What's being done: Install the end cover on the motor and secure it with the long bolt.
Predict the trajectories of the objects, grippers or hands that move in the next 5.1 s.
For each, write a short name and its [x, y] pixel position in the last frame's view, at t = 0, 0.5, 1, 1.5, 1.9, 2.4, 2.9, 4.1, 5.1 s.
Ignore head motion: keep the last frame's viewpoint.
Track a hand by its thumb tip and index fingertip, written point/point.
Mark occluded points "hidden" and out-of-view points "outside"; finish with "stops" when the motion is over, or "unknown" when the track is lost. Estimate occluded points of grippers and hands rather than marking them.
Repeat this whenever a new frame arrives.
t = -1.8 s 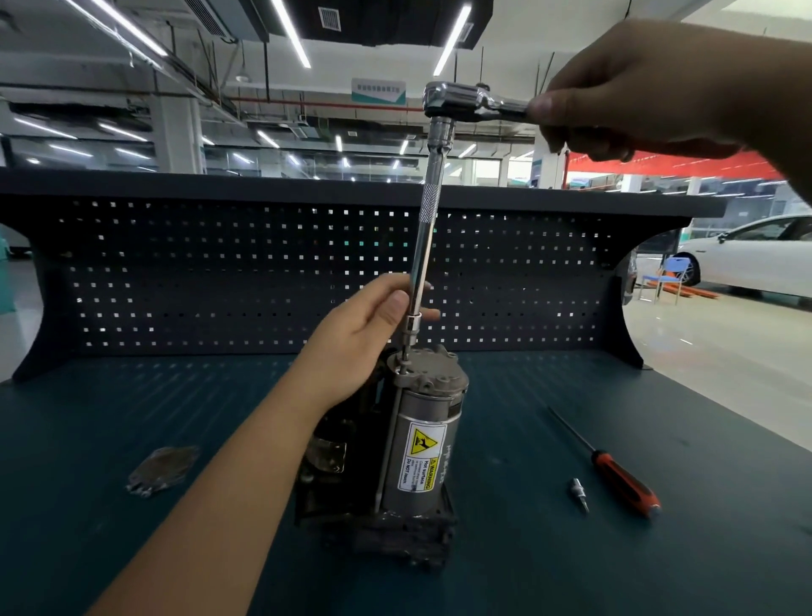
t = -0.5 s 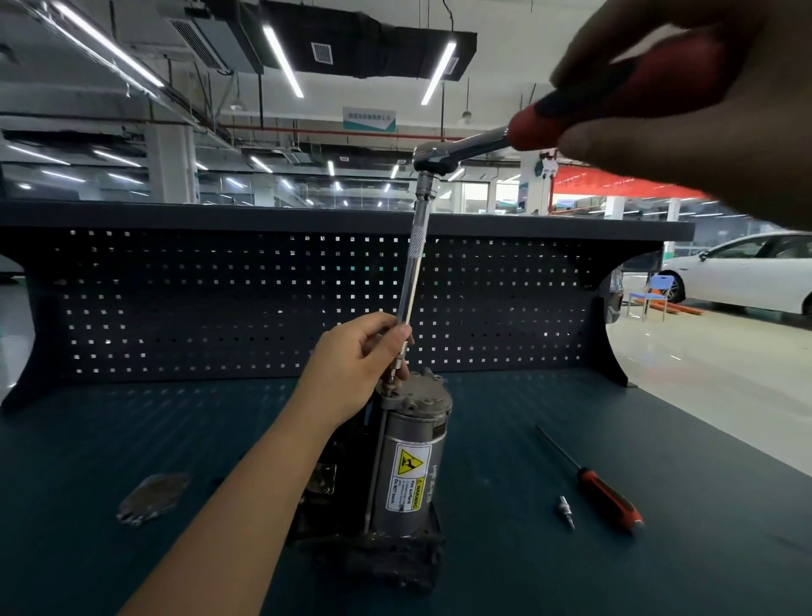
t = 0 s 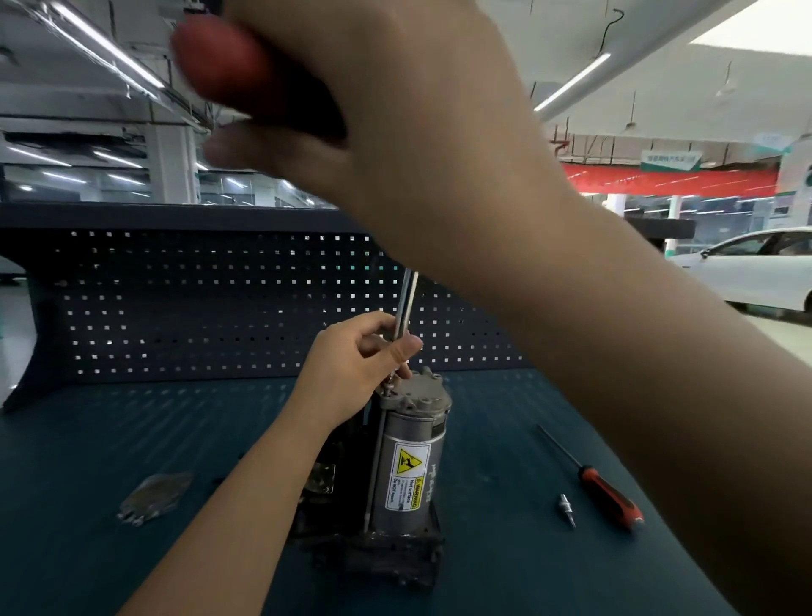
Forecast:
ratchet wrench with red handle: hidden hidden [520, 166] [508, 129] [524, 142] [469, 131] [530, 141] [500, 173] [476, 144]

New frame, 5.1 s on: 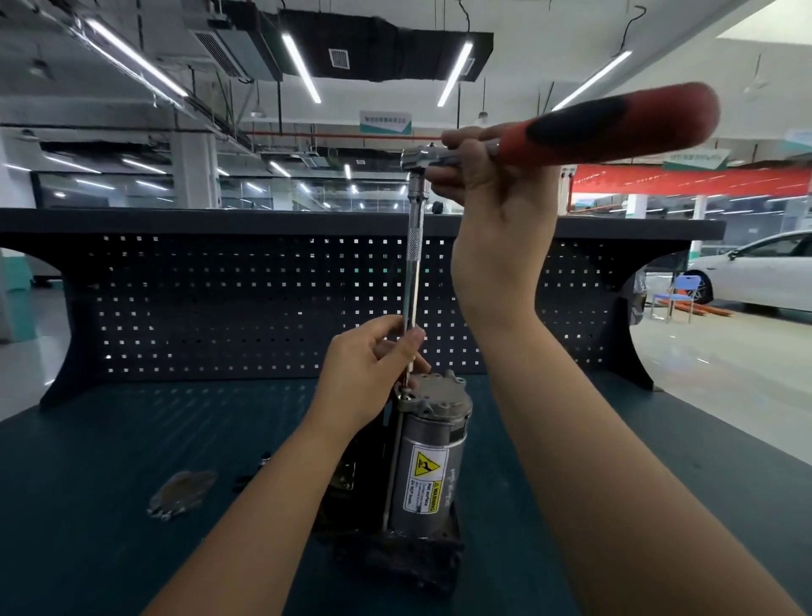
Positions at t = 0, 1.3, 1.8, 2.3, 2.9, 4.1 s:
ratchet wrench with red handle: [505, 149] [564, 190] [531, 160] [523, 198] [529, 164] [541, 178]
left hand: [420, 328]/[423, 333] [428, 347]/[418, 330] [424, 330]/[423, 331] [407, 332]/[418, 326] [418, 332]/[417, 318] [426, 330]/[431, 334]
right hand: [473, 143]/[476, 141] [486, 158]/[477, 153] [442, 153]/[446, 145] [462, 170]/[453, 168] [439, 151]/[438, 149] [481, 158]/[467, 167]

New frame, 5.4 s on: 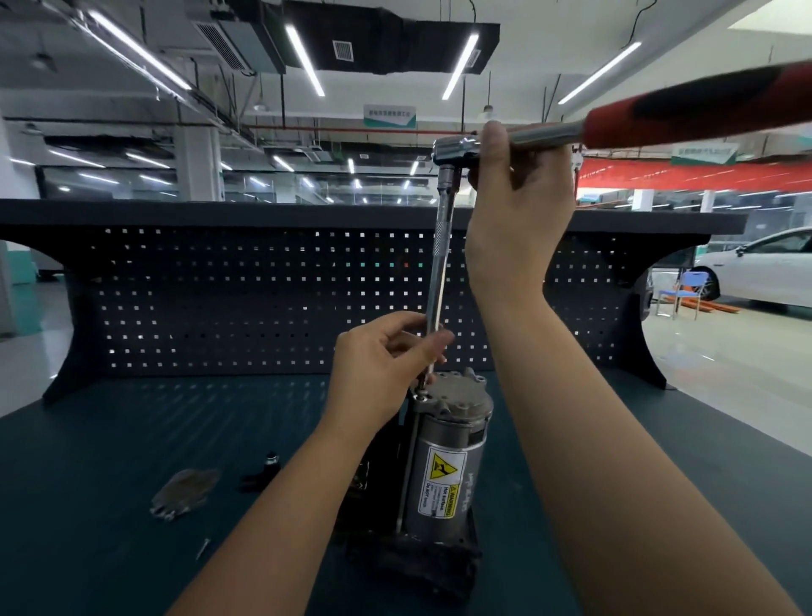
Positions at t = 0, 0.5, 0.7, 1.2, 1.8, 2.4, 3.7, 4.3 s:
ratchet wrench with red handle: [577, 132] [584, 138] [539, 185] [547, 174] [581, 147] [557, 171] [655, 309] [609, 380]
chrome extension bar: [440, 248] [434, 247] [437, 249] [433, 245] [425, 244] [430, 246] [515, 275] [512, 313]
chrome bit socket: hidden [425, 370] [424, 368] [426, 366] [424, 369] [424, 365] [428, 330] [435, 340]
left hand: [451, 334]/[442, 323] [441, 324]/[444, 337] [434, 324]/[446, 341] [432, 320]/[447, 334] [442, 320]/[445, 334] [433, 318]/[440, 344] [444, 330]/[452, 333] [447, 337]/[444, 354]
right hand: [492, 127]/[495, 144] [489, 131]/[489, 144] [488, 156]/[474, 160] [484, 149]/[475, 158] [484, 133]/[484, 140] [475, 144]/[501, 200] [572, 204]/[589, 226] [565, 280]/[599, 285]

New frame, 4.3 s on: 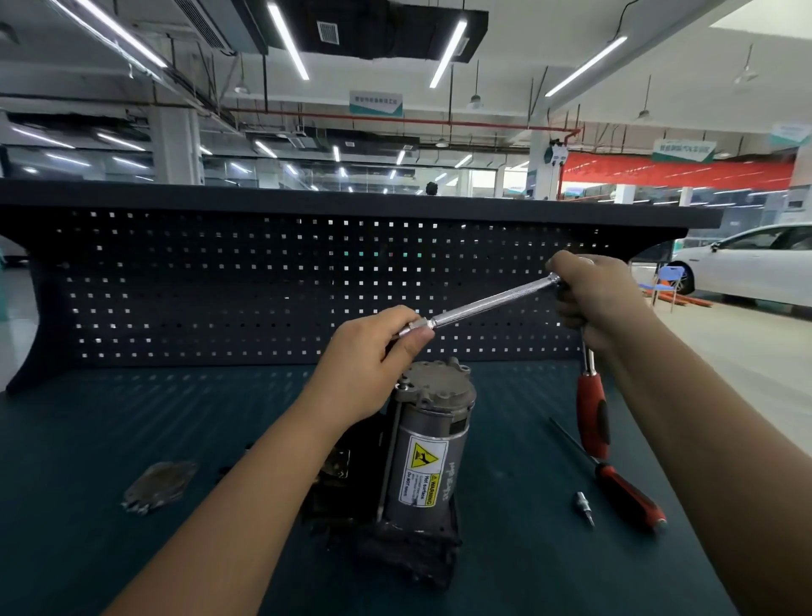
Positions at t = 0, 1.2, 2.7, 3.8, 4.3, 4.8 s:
ratchet wrench with red handle: [589, 368] [579, 517] [589, 541] [609, 496] [599, 521] [608, 507]
chrome extension bar: [495, 301] [532, 447] [504, 469] [518, 440] [514, 450] [522, 427]
chrome bit socket: [416, 328] [404, 313] [398, 316] [390, 319] [395, 318] [400, 317]
left hand: [428, 325]/[426, 342] [417, 309]/[413, 329] [413, 309]/[413, 330] [407, 308]/[405, 325] [412, 307]/[409, 327] [419, 308]/[414, 327]
right hand: [548, 269]/[581, 273] [575, 432]/[564, 426] [557, 444]/[548, 449] [543, 398]/[556, 425] [558, 423]/[557, 436] [569, 408]/[562, 416]

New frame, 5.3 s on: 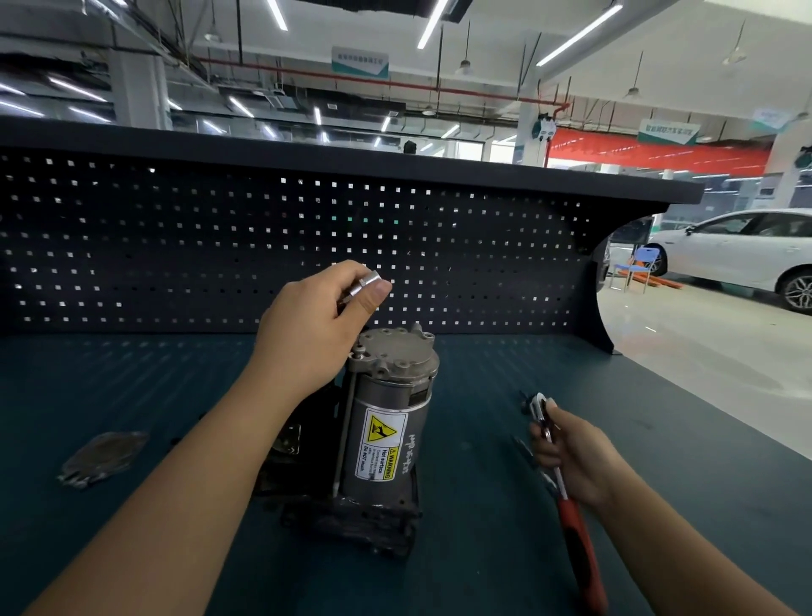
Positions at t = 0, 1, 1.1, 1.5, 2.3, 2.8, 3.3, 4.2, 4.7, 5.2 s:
ratchet wrench with red handle: [563, 495] [454, 417] [454, 418] [455, 414] [454, 371] [473, 327] [502, 282] [496, 293] [501, 322] [475, 347]
chrome extension bar: [530, 451] hidden hidden hidden [523, 489] stops
chrome bit socket: [364, 283] [381, 300] [382, 300] [389, 295] [369, 282] [357, 269] [384, 290] [374, 305] stops
left hand: [388, 276]/[382, 293] [405, 315]/[404, 288] [406, 313]/[403, 287] [388, 300]/[415, 280] [371, 287]/[391, 279] [365, 271]/[376, 268] [338, 254]/[373, 260] [340, 268]/[384, 266] [347, 288]/[386, 263] [355, 303]/[392, 272]
right hand: [540, 402]/[529, 412] [427, 282]/[409, 277] [429, 281]/[409, 276] [418, 282]/[395, 303] [419, 367]/[407, 348] [454, 355]/[494, 363] [498, 314]/[540, 310] [496, 322]/[526, 321] [492, 351]/[544, 350] [450, 371]/[507, 394]

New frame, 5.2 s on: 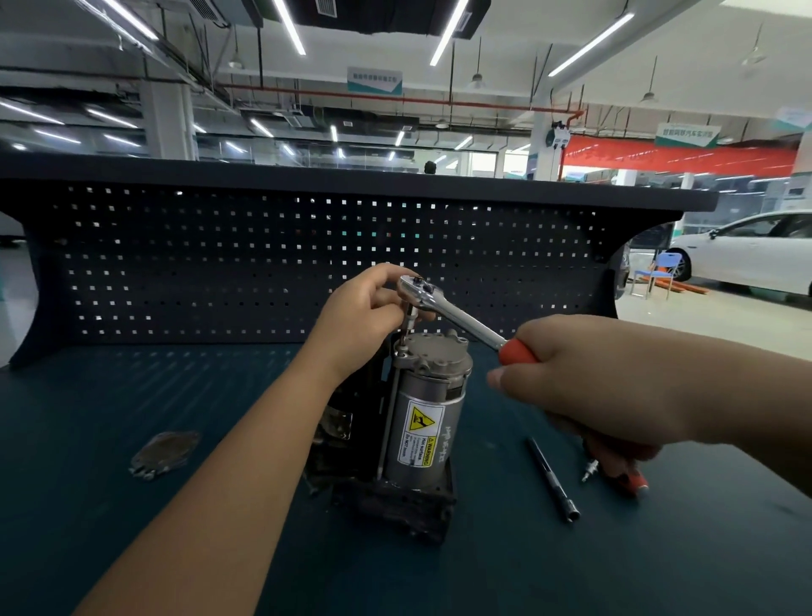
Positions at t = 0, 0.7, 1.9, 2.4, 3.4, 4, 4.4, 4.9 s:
ratchet wrench with red handle: [502, 345] [474, 277] [522, 327] [505, 315] [505, 299] [516, 305] [531, 320] [511, 310]
left hand: [393, 311]/[426, 284] [415, 310]/[427, 285] [422, 312]/[430, 311] [432, 315]/[430, 310] [427, 314]/[418, 311] [428, 314]/[415, 309] [448, 318]/[418, 307] [438, 308]/[416, 313]
right hand: [482, 366]/[531, 385] [490, 291]/[484, 283] [559, 376]/[553, 321] [574, 349]/[574, 304] [560, 287]/[542, 290] [591, 294]/[566, 302] [607, 302]/[598, 317] [565, 307]/[540, 308]

